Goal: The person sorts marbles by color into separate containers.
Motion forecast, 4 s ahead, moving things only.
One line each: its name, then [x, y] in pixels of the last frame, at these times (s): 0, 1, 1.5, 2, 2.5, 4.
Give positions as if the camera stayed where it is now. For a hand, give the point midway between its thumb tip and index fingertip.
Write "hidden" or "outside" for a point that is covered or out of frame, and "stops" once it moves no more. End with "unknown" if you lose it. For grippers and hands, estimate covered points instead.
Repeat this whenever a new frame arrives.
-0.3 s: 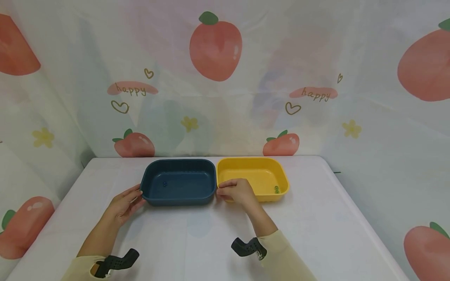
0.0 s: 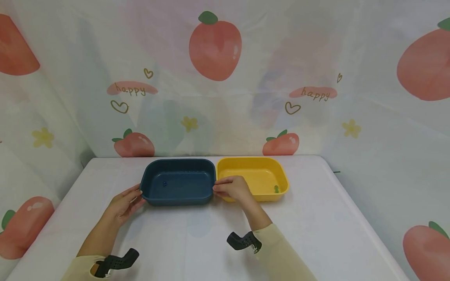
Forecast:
left hand: [151, 188] [152, 187] [151, 188] [153, 186] [151, 188] [165, 166]
right hand: [223, 185] [221, 184] [220, 183] [221, 183] [224, 183] [257, 166]

